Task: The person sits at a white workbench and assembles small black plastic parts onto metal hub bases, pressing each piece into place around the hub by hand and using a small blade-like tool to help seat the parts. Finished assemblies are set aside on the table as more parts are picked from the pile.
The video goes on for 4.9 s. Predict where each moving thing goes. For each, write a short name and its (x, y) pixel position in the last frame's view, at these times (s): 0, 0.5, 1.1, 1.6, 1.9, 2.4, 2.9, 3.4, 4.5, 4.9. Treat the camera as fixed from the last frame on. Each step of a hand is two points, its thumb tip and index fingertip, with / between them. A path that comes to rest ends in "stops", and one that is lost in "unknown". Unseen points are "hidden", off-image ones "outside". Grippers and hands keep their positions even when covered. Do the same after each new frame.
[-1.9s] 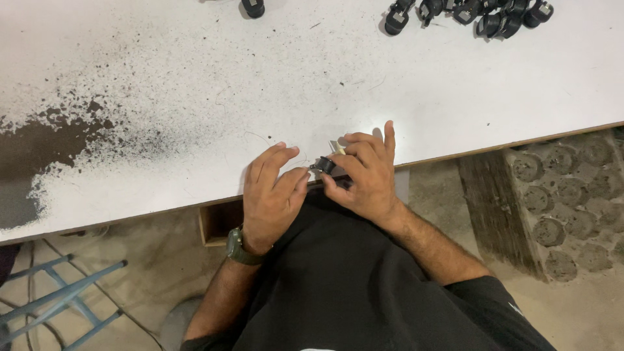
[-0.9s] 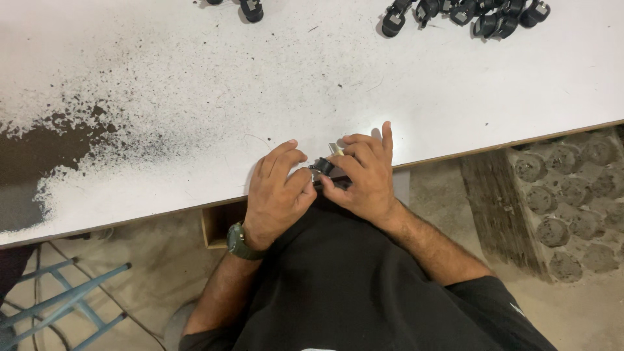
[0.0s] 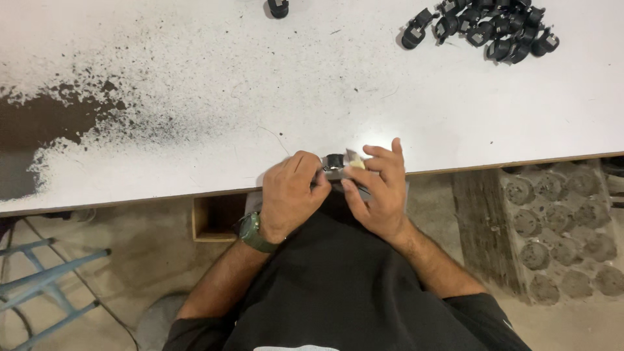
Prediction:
small blade tool with cream taped handle: (355, 161) (351, 183) (369, 152) (385, 125) (378, 132) (376, 133) (382, 134) (356, 154) (354, 175) (354, 172)
metal hub with black plastic segments: (329, 170) (333, 173) (341, 165) hidden hidden hidden hidden hidden hidden hidden
metal hub with black plastic segments: hidden hidden hidden (68, 80) (68, 80) (132, 91) (307, 145) (332, 161) stops
left hand: (320, 173)/(316, 169) (327, 174)/(324, 172) (328, 178)/(327, 173) (249, 133)/(243, 134) (296, 220)/(300, 195) (152, 122)/(51, 81) (317, 173)/(302, 112) (335, 162)/(324, 153) (329, 164)/(328, 156) (333, 168)/(331, 159)
right hand: (342, 181)/(346, 169) (344, 182)/(346, 175) (362, 166)/(361, 158) (386, 131)/(391, 121) (378, 138)/(383, 127) (376, 140)/(382, 128) (382, 141)/(386, 130) (353, 159)/(359, 146) (347, 173)/(350, 164) (347, 170)/(349, 162)

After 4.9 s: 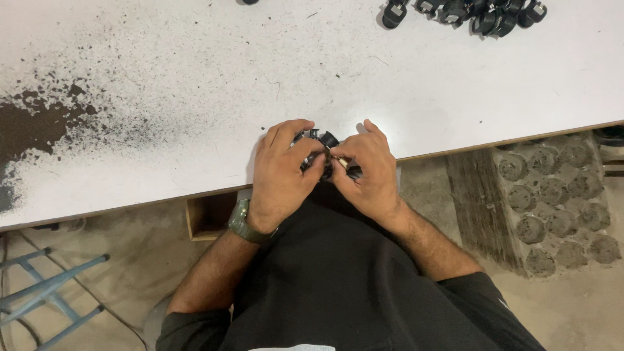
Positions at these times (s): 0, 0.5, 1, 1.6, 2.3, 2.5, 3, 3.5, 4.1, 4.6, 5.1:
small blade tool with cream taped handle: (342, 162) (344, 163) (340, 162) (346, 148) stops
left hand: (321, 159)/(317, 150) (319, 151)/(314, 149) (319, 151)/(313, 151) (309, 143)/(307, 133) (304, 147)/(304, 139) (314, 154)/(316, 143) (307, 153)/(309, 144) (306, 137)/(308, 120) (311, 127)/(310, 126) (304, 146)/(301, 139) (304, 142)/(305, 133)
right hand: (335, 161)/(337, 152) (338, 160)/(341, 153) (337, 161)/(336, 154) (339, 148)/(344, 140) (336, 148)/(340, 138) stops

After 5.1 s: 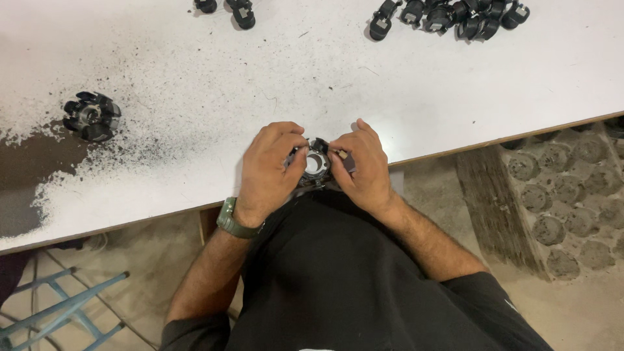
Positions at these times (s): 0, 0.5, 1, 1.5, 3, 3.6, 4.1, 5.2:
small blade tool with cream taped handle: (340, 153) (340, 153) (337, 167) (335, 169) (478, 91) (476, 95) (435, 109) (330, 162)
metal hub with black plastic segments: (92, 116) (92, 116) (92, 116) (92, 116) (92, 116) (177, 155) (290, 150) (304, 160)
left hand: (302, 151)/(302, 143) (308, 148)/(306, 141) (305, 153)/(304, 147) (308, 164)/(305, 160) (113, 161)/(48, 152) (197, 167)/(131, 105) (316, 148)/(287, 114) (306, 161)/(302, 150)
right hand: (332, 155)/(333, 146) (333, 154)/(335, 146) (329, 166)/(329, 157) (328, 168)/(328, 160) (476, 101)/(485, 93) (475, 104)/(482, 98) (436, 113)/(441, 106) (328, 165)/(327, 154)

